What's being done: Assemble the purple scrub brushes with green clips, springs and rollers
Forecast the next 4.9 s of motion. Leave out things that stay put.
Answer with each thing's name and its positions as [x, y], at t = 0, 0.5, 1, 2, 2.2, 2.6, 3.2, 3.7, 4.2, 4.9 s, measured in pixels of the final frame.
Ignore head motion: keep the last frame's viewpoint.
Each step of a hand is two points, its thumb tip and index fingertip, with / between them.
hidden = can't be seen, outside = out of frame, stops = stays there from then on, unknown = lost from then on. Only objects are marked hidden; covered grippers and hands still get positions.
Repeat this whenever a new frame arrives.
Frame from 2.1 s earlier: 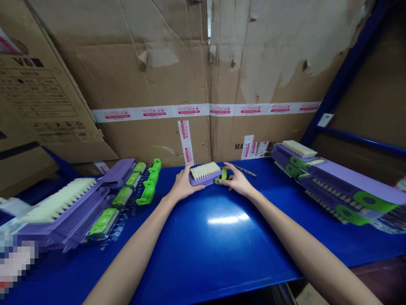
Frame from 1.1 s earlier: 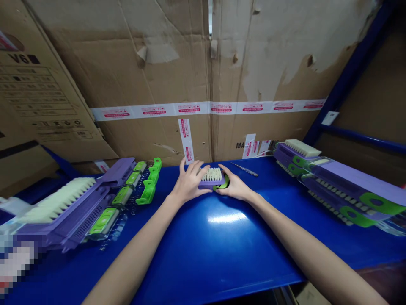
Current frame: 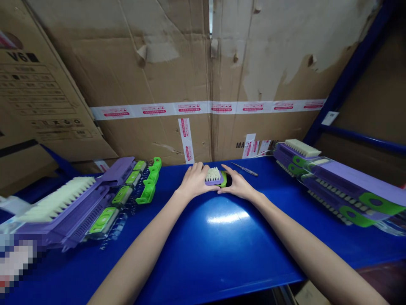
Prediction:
green end clip: [223, 180] [223, 180] [222, 180] [223, 179] [224, 175] [222, 173] [220, 169] [219, 170] [219, 173] [218, 178]
left hand: [218, 189]/[209, 172] [216, 189]/[210, 172] [216, 190]/[209, 171] [216, 189]/[209, 172] [215, 190]/[210, 173] [216, 190]/[210, 172] [212, 185]/[214, 168] [212, 184]/[212, 168] [211, 182]/[207, 162] [205, 179]/[198, 164]
right hand: [217, 193]/[220, 164] [219, 193]/[220, 164] [218, 193]/[220, 165] [219, 191]/[220, 164] [219, 193]/[219, 163] [218, 192]/[221, 163] [220, 187]/[219, 164] [219, 186]/[220, 162] [221, 178]/[223, 161] [222, 174]/[224, 161]

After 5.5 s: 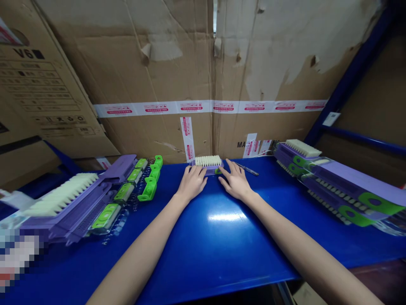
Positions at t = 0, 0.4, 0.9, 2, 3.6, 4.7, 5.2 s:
clear roller housing with white roller: [110, 221] [110, 221] [110, 221] [110, 221] [192, 177] [186, 178] [186, 178]
flat green roller cover: [106, 215] [106, 215] [106, 215] [106, 215] [191, 174] [185, 174] [185, 174]
left hand: [206, 177]/[206, 169] [206, 178]/[205, 166] [203, 174]/[200, 177] [198, 181]/[190, 187] [186, 177]/[187, 177] unknown
right hand: [219, 178]/[218, 168] [217, 178]/[218, 164] [221, 175]/[222, 179] [222, 189]/[228, 194] stops

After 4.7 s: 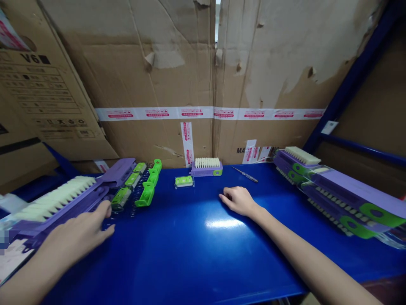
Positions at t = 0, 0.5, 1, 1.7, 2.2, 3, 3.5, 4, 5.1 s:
flat green roller cover: [184, 180] [184, 180] [184, 180] [189, 177] [189, 176] [202, 181] [209, 183] [208, 181] [211, 183]
metal coil spring: hidden hidden hidden [208, 186] [208, 186] [228, 165] [230, 169] [228, 171] [231, 174]
right hand: [221, 195]/[226, 201] [221, 194]/[226, 199] [223, 191]/[219, 177] [221, 186]/[221, 178] [222, 188]/[219, 179] [221, 176]/[223, 174] [215, 174]/[219, 173] [213, 180]/[217, 175] [217, 179]/[221, 177]

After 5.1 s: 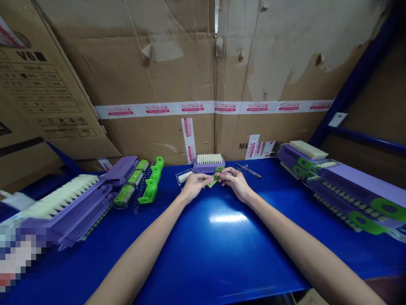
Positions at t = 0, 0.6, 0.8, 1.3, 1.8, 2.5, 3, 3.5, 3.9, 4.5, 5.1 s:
metal coil spring: [233, 170] [230, 181] [227, 180] [230, 176] [227, 179] [227, 173] [228, 177] [231, 176] [229, 176] [229, 174] [229, 179]
left hand: [215, 179]/[214, 179] [214, 180]/[211, 168] [213, 181]/[214, 169] [213, 180]/[211, 172] [214, 178]/[211, 174] [213, 181]/[213, 173] stops
right hand: [220, 175]/[223, 173] [213, 182]/[212, 175] stops

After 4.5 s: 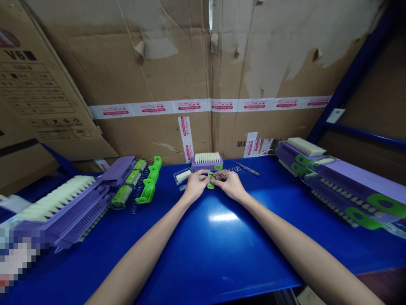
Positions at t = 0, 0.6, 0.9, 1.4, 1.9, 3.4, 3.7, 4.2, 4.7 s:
flat green roller cover: [211, 180] [210, 181] [210, 181] [210, 181] [211, 181] [218, 180] [219, 182] [216, 183] [216, 182]
metal coil spring: [226, 173] [227, 177] [222, 175] [221, 176] [222, 184] [216, 174] stops
left hand: [214, 176]/[211, 173] [212, 180]/[213, 172] [213, 182]/[213, 173] [214, 181]/[213, 173] [215, 182]/[216, 173] [215, 188]/[215, 179] [216, 188]/[216, 182] [213, 186]/[215, 181] [213, 186]/[214, 181]
right hand: [211, 180]/[211, 179] [212, 182]/[210, 177] [212, 182]/[210, 180] [212, 181]/[211, 179] [212, 180]/[212, 177] [215, 186]/[214, 174] [214, 183]/[220, 180] [217, 185]/[214, 176] [218, 187]/[214, 173]

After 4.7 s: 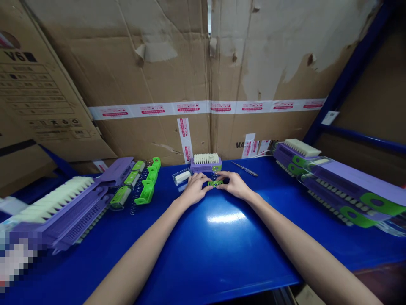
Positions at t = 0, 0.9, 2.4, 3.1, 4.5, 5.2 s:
purple scrub brush: [206, 163] [206, 163] [217, 166] [217, 166] [222, 171] [222, 170]
clear roller housing with white roller: [181, 177] [174, 176] [170, 175] stops
flat green roller cover: [214, 183] [213, 176] [209, 182] [206, 177] [181, 167] [186, 166]
metal coil spring: [214, 174] [221, 161] [211, 167] [218, 172] [195, 165] [199, 172]
left hand: [212, 186]/[213, 182] [201, 175]/[193, 165] [202, 176]/[205, 168] [212, 178]/[211, 174] [187, 166]/[181, 162] [192, 164]/[190, 160]
right hand: [217, 187]/[213, 174] [215, 179]/[215, 168] [212, 186]/[209, 173] [214, 180]/[211, 172] [227, 179]/[227, 156] [224, 179]/[225, 155]

